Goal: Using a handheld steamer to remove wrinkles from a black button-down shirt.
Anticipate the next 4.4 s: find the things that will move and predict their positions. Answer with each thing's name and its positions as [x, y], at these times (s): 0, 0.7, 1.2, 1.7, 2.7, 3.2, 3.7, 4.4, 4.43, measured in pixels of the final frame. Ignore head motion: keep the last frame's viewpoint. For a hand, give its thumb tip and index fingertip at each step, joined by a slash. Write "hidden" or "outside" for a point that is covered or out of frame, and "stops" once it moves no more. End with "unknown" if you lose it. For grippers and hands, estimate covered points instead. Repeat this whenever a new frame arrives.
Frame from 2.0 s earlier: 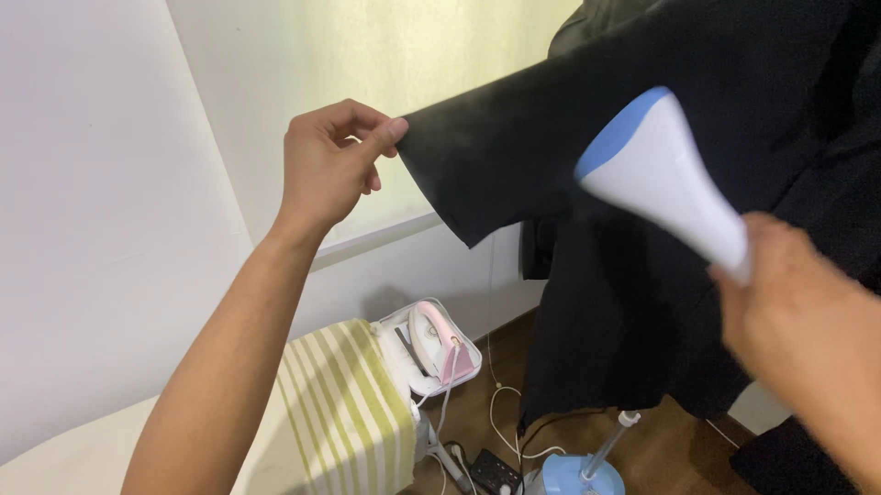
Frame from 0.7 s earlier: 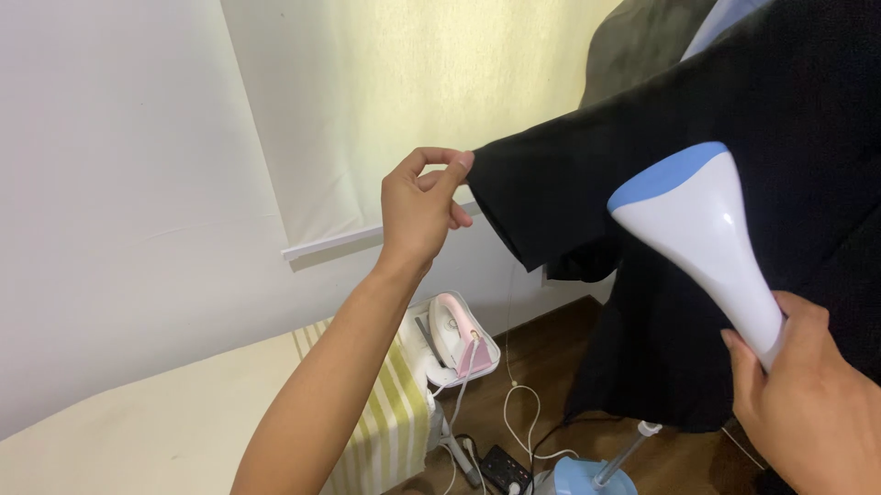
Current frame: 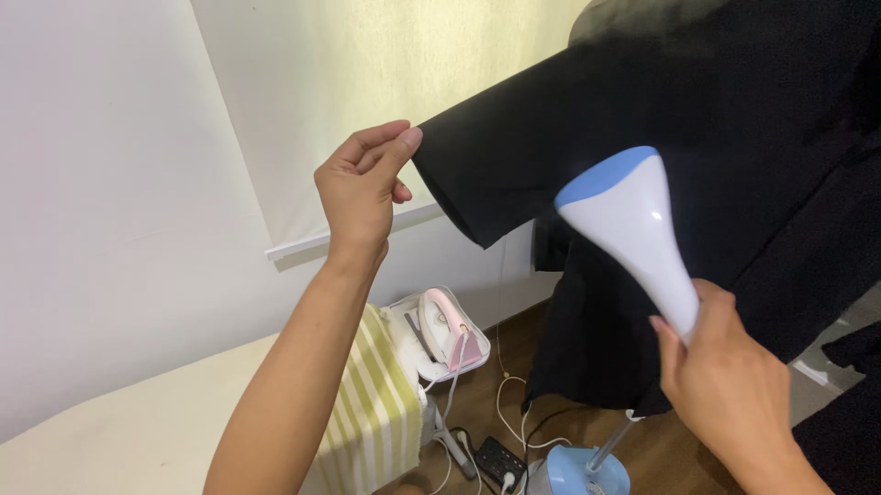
white and blue steamer wand: [640, 237] [519, 209] [508, 189] [571, 243] [546, 227] [645, 223] [646, 180] [537, 199] [538, 199]
black button-down shirt: [723, 172] [689, 183] [678, 184] [682, 185] [697, 187] [702, 179] [719, 152] [725, 150] [727, 150]
right hand: [652, 323]/[693, 290] [543, 294]/[587, 262] [536, 284]/[579, 253] [585, 327]/[632, 302] [558, 319]/[601, 290] [676, 312]/[720, 275] [730, 248]/[734, 202] [645, 238]/[618, 193] [643, 238]/[615, 191]

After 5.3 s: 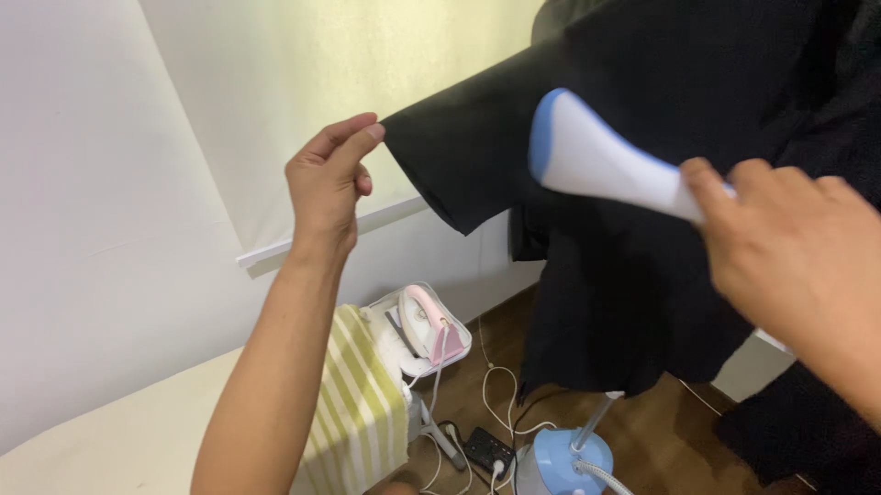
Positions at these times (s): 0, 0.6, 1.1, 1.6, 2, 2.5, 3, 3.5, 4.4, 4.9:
white and blue steamer wand: [613, 165] [614, 179] [636, 191] [583, 183] [538, 192] [629, 110] [558, 175] [710, 123] [796, 60] [698, 123]
black button-down shirt: [695, 124] [707, 133] [705, 132] [672, 136] [675, 131] [668, 192] [719, 152] [688, 185] [699, 189] [661, 196]
left hand: [378, 131]/[375, 123] [379, 131]/[374, 122] [383, 86]/[373, 64] [359, 94]/[352, 75] [366, 99]/[358, 81] [370, 111]/[360, 92] [379, 120]/[367, 99] [374, 133]/[377, 110] [368, 146]/[375, 144] [373, 156]/[378, 153]
right hand: [709, 213]/[695, 164] [709, 227]/[694, 185] [725, 248]/[726, 200] [670, 237]/[659, 198] [627, 242]/[622, 201] [707, 182]/[718, 135] [631, 239]/[638, 191] [714, 207]/[771, 188] [774, 157]/[842, 136] [692, 211]/[740, 195]

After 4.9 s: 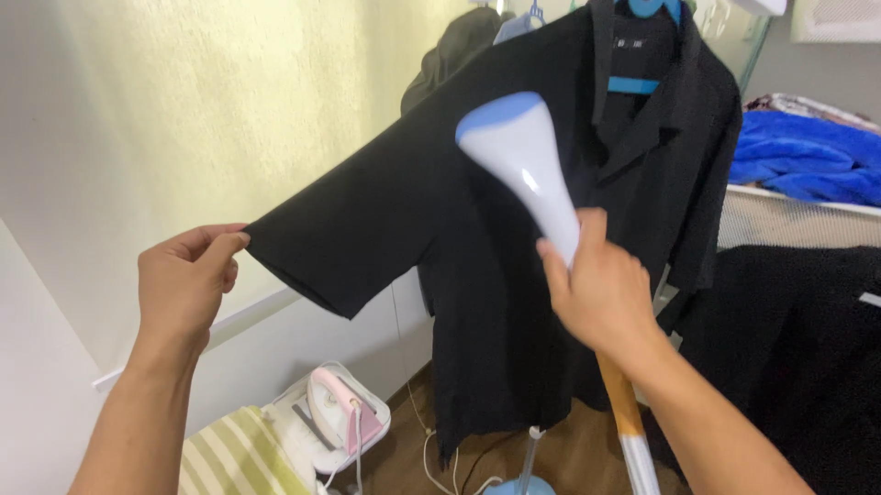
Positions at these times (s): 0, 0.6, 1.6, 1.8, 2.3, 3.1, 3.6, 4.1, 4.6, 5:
white and blue steamer wand: [531, 172] [511, 204] [413, 298] [387, 255] [436, 232] [509, 299] [503, 263] [486, 273] [458, 255] [440, 258]
black button-down shirt: [523, 234] [568, 203] [531, 184] [531, 180] [547, 180] [560, 199] [563, 195] [547, 200] [542, 190] [542, 192]
left hand: [243, 240]/[250, 235] [246, 234]/[252, 230] [257, 239]/[259, 242] [261, 238]/[262, 243] [259, 242]/[259, 246] [245, 242]/[244, 246] [236, 236]/[238, 244] [211, 214]/[224, 217] [202, 206]/[220, 208] [205, 205]/[225, 206]
right hand: [544, 246]/[578, 225] [526, 282]/[559, 260] [447, 371]/[467, 339] [426, 339]/[448, 308] [461, 318]/[490, 289] [528, 357]/[557, 340] [518, 341]/[548, 316] [524, 338]/[541, 308] [515, 322]/[527, 285] [501, 330]/[507, 286]

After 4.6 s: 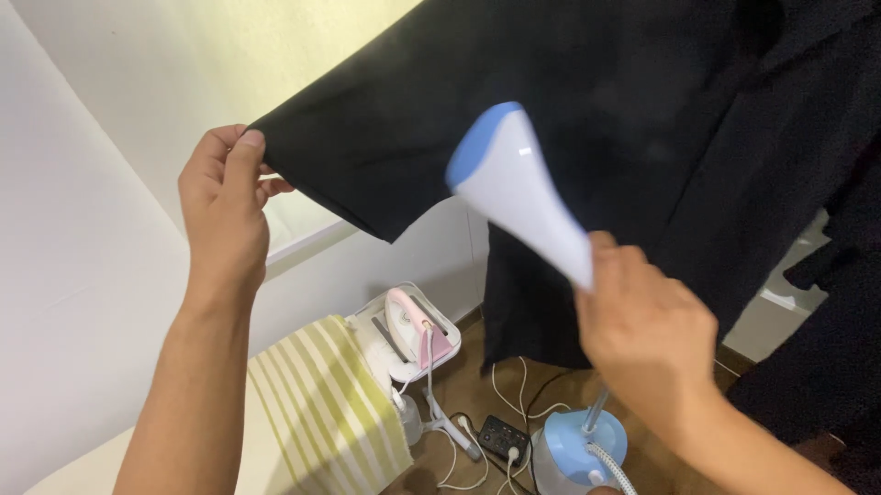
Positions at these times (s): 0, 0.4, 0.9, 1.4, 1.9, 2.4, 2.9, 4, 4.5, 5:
white and blue steamer wand: [523, 197] [501, 198] [603, 217] [661, 149] [672, 111] [700, 54] [711, 45] [785, 46] outside outside
black button-down shirt: [640, 117] [639, 119] [636, 103] [618, 170] [621, 147] [630, 154] [629, 155] [642, 146] [639, 139] [630, 139]
left hand: [251, 133]/[270, 135] [252, 131]/[274, 132] [243, 135]/[261, 137] [247, 155]/[258, 156] [247, 150]/[260, 154] [246, 155]/[259, 160] [247, 155]/[265, 158] [237, 154]/[250, 157] stops
right hand: [584, 278]/[604, 236] [567, 285]/[579, 235] [609, 298]/[651, 275] [659, 234]/[704, 220] [668, 200]/[715, 183] [692, 164]/[748, 136] [713, 154]/[772, 119] [808, 155]/[876, 104] [783, 108]/[853, 49] [709, 97]/[785, 44]

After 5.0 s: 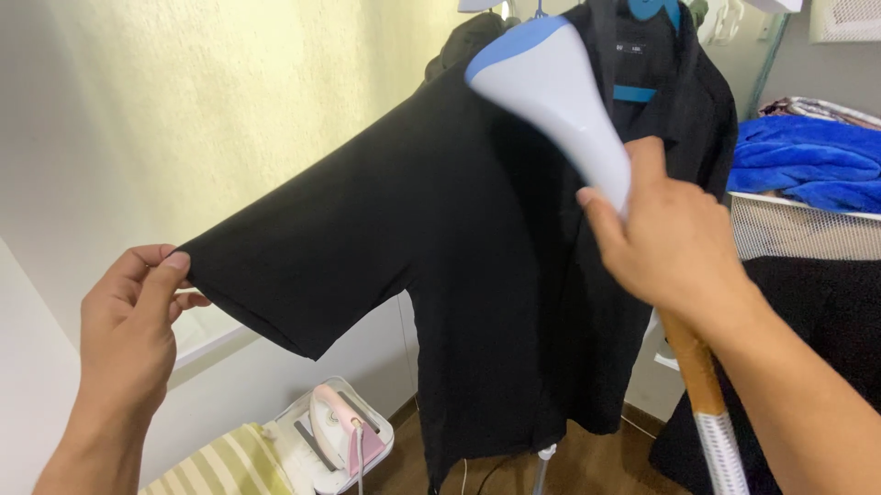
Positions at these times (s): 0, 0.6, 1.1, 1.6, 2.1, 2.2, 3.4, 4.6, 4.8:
white and blue steamer wand: [567, 107] [540, 233] [568, 238] [562, 248] [568, 225] [555, 258] [498, 362] [543, 320] [533, 357]
black button-down shirt: [537, 227] [514, 255] [526, 245] [520, 248] [527, 243] [516, 255] [553, 221] stops
left hand: [179, 254]/[194, 258] [186, 256]/[196, 257] [179, 254]/[191, 255] [181, 253]/[192, 259] [185, 256]/[192, 256] [179, 256]/[186, 256] [190, 252]/[196, 250] [167, 257]/[172, 260] [165, 260]/[169, 263]
right hand: [584, 201]/[628, 165] [557, 299]/[589, 274] [578, 301]/[611, 286] [573, 315]/[603, 300] [575, 299]/[606, 285] [565, 334]/[593, 318] [521, 429]/[544, 399] [552, 385]/[576, 372] [544, 419]/[564, 405]

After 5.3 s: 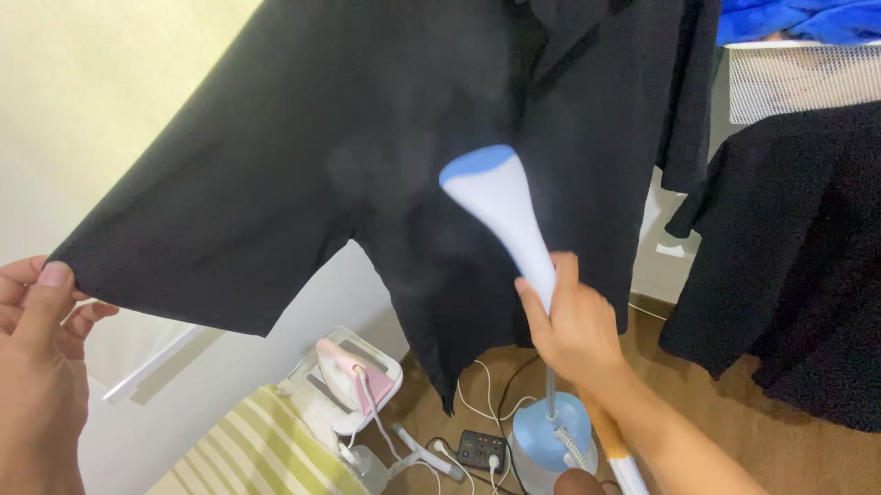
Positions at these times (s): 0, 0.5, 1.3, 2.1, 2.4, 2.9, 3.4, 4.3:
white and blue steamer wand: [507, 216] [497, 305] [505, 238] [518, 144] [512, 204] [490, 259] [448, 287] [444, 277]
black button-down shirt: [496, 131] [488, 142] [494, 142] [479, 161] [491, 122] [493, 145] [466, 132] [475, 138]
left hand: [56, 274]/[61, 272] [43, 277]/[58, 275] [53, 298]/[76, 312] [32, 302]/[57, 325] [38, 294]/[65, 321] [62, 243]/[60, 238] [57, 245]/[66, 244] [77, 239]/[90, 240]
right hand: [524, 287]/[548, 270] [518, 365]/[536, 348] [522, 305]/[544, 289] [530, 225]/[558, 209] [526, 275]/[550, 260] [505, 322]/[529, 305] [472, 351]/[498, 326] [468, 347]/[495, 324]

